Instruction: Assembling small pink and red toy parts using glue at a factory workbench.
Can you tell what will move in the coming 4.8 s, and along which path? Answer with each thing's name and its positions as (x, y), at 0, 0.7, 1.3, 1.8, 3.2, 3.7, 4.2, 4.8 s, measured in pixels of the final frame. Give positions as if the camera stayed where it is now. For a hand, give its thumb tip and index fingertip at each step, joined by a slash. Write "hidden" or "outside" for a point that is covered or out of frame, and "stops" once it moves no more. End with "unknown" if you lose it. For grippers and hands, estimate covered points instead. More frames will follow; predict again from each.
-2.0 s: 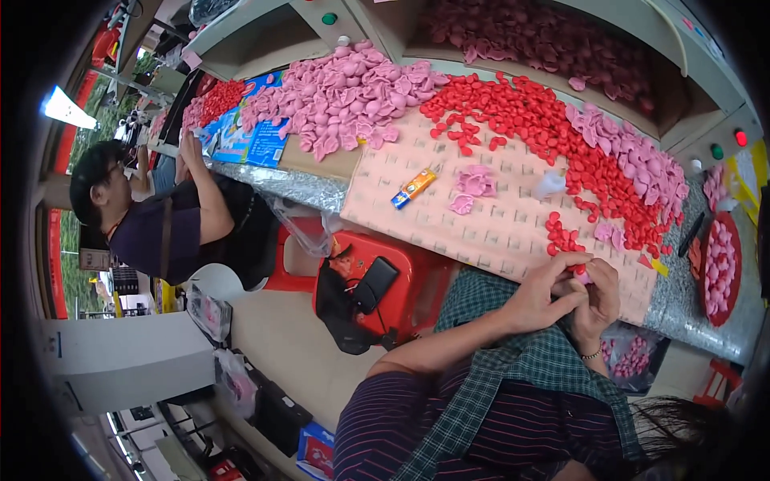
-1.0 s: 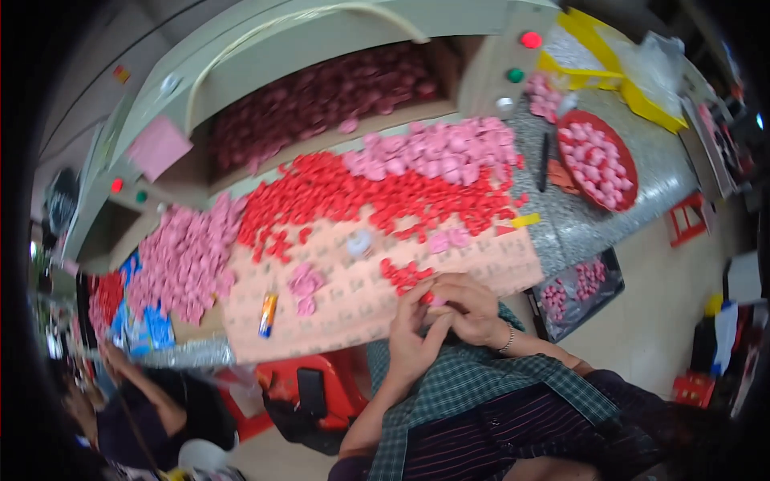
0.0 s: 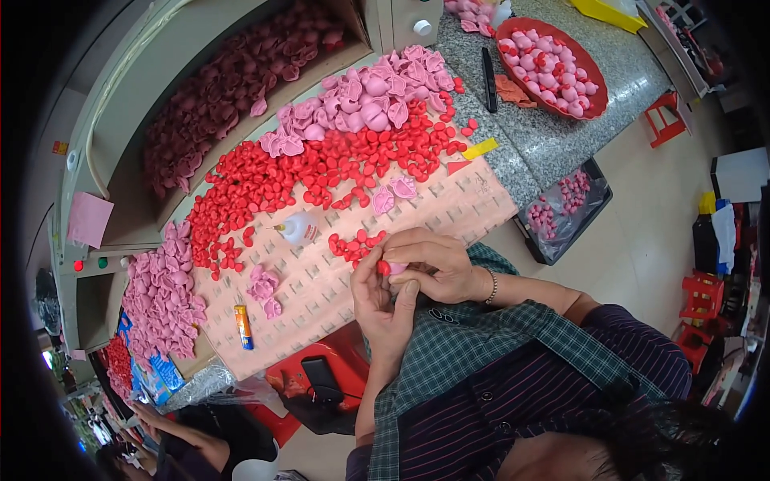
assembled pink and red toy: (392, 267) (391, 264) (388, 266) (487, 143) hidden hidden hidden hidden
left hand: (412, 278)/(374, 246) (411, 278)/(373, 246) (407, 280)/(369, 248) (397, 280)/(373, 253) (420, 266)/(406, 241) (421, 266)/(408, 243) (424, 269)/(415, 249) (429, 272)/(421, 254)
right hand: (400, 274)/(392, 259) (395, 276)/(389, 253) (394, 279)/(385, 256) (482, 158)/(491, 132) (494, 156)/(486, 141) (488, 162)/(480, 148) (486, 163)/(479, 152) (487, 165)/(478, 154)

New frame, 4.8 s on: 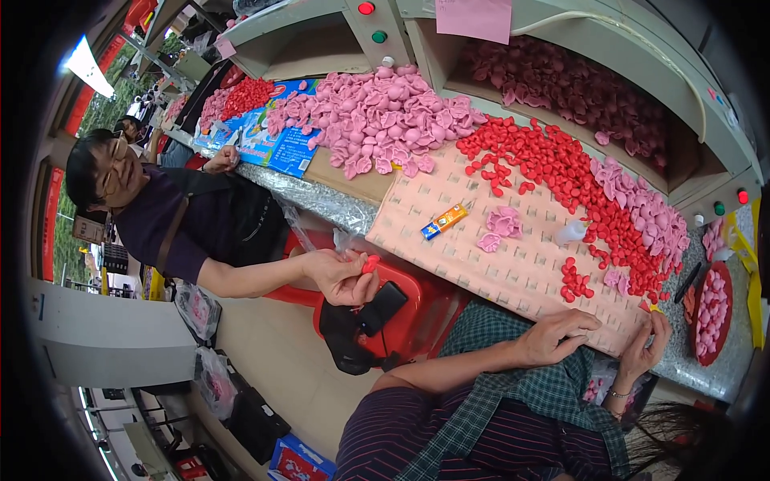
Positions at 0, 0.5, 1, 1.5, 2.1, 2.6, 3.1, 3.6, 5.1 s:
left hand: (580, 340)/(594, 326) (581, 337)/(593, 324) (581, 338)/(592, 326) (585, 330)/(594, 318) (586, 332)/(595, 322) (581, 355)/(591, 349) (574, 366)/(586, 355) (566, 361)/(584, 354) (532, 278)/(534, 269)
right hand: (652, 323)/(656, 312) (652, 320)/(656, 311) (650, 322)/(655, 313) (650, 317)/(654, 307) (655, 317)/(660, 308) (653, 322)/(656, 309) (651, 321)/(655, 308) (646, 318)/(649, 307) (635, 302)/(646, 293)

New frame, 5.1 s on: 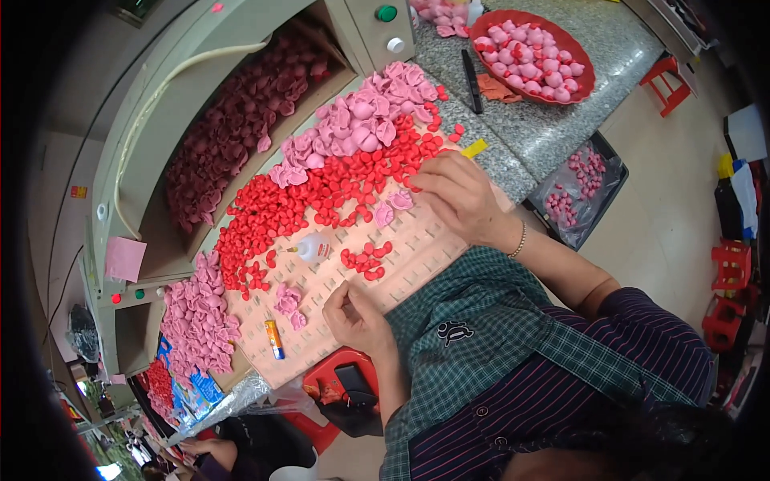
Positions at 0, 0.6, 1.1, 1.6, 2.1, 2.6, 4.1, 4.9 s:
pink toy shell: (401, 200) (424, 185) (444, 173) (449, 171) (398, 255) (386, 267) (380, 278) (368, 284)
left hand: (354, 291)/(347, 285) (365, 292)/(345, 284) (382, 283)/(366, 276) (387, 279)/(378, 273) (374, 290)/(365, 276) (382, 292)/(367, 284) (371, 290)/(357, 275) (367, 295)/(354, 281)
right hand: (427, 195)/(420, 181) (430, 203)/(415, 193) (452, 177)/(439, 167) (455, 175)/(446, 162) (405, 254)/(388, 247) (393, 268)/(384, 263) (386, 287)/(376, 276) (380, 285)/(368, 272)

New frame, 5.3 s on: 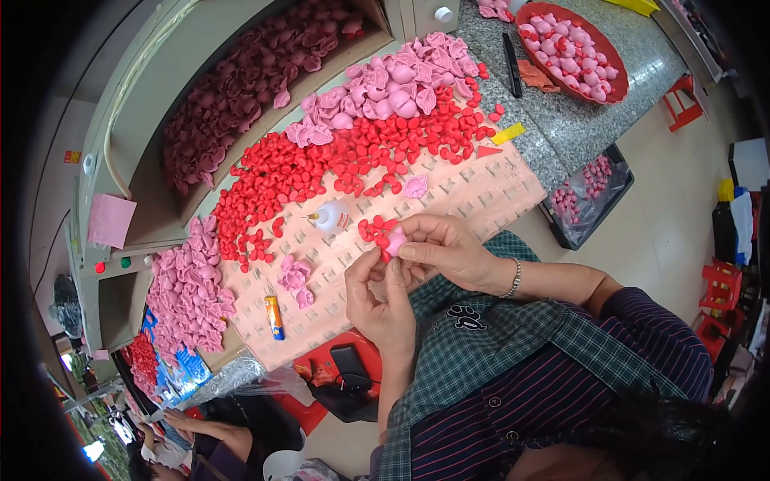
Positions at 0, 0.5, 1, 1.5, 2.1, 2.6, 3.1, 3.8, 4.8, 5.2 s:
pink toy shell: (396, 242) (403, 250) (400, 245) (410, 261) (424, 246) (414, 239) (423, 246) (437, 257) (393, 270) (401, 280)
small red toy part: (386, 253) (393, 258) (390, 256) (399, 269) (402, 250) (404, 237) (412, 243) (425, 253) (384, 274) (392, 284)
left hand: (391, 263)/(374, 250) (397, 265)/(381, 253) (398, 262)/(380, 255) (409, 281)/(381, 261) (411, 258)/(395, 240) (408, 250)/(393, 228) (422, 247)/(412, 227) (414, 269)/(402, 249) (371, 272)/(365, 259) (378, 279)/(368, 267)
right hand: (405, 249)/(390, 244) (409, 259)/(392, 249) (407, 254)/(394, 247) (413, 275)/(401, 263) (426, 251)/(411, 244) (422, 244)/(404, 223) (444, 222)/(439, 207) (447, 257)/(431, 232) (404, 278)/(384, 253) (404, 285)/(386, 268)

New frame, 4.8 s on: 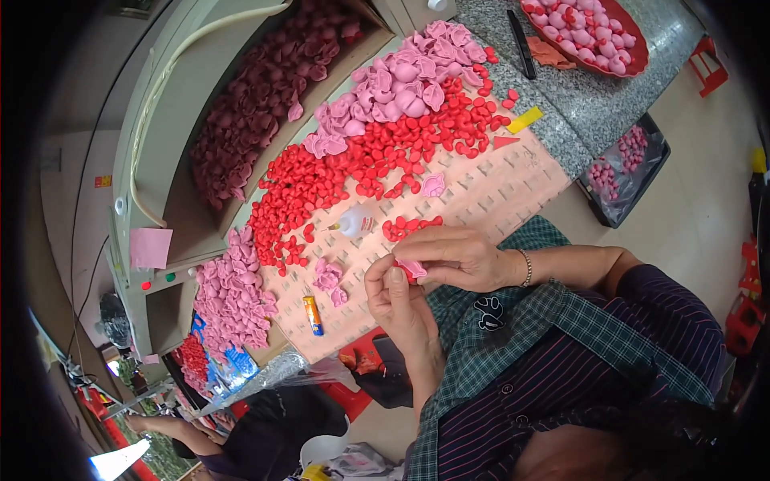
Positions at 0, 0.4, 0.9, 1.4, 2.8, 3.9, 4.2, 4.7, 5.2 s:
pink toy shell: (414, 269) (421, 279) (437, 215) (434, 223) (414, 234) (411, 244) stops
small red toy part: (405, 273) (413, 283) (443, 228) (439, 236) (423, 246) (420, 256) stops
glue bottle with yellow nozzle: (354, 221) (354, 221) (354, 221) (353, 223) (364, 305) stops
left hand: (393, 273)/(388, 260) (399, 279)/(390, 267) (378, 265)/(354, 260) (370, 221)/(340, 221) (360, 309)/(362, 280) (370, 297)/(362, 279) (370, 295)/(360, 280) (367, 295)/(358, 282) (366, 297)/(357, 285)
right hand: (426, 275)/(403, 254) (425, 283)/(405, 269) (453, 218)/(421, 203) (452, 223)/(421, 210) (433, 229)/(400, 224) (428, 239)/(399, 236) (426, 240)/(398, 238) (424, 241)/(396, 240) (424, 241)/(398, 245)

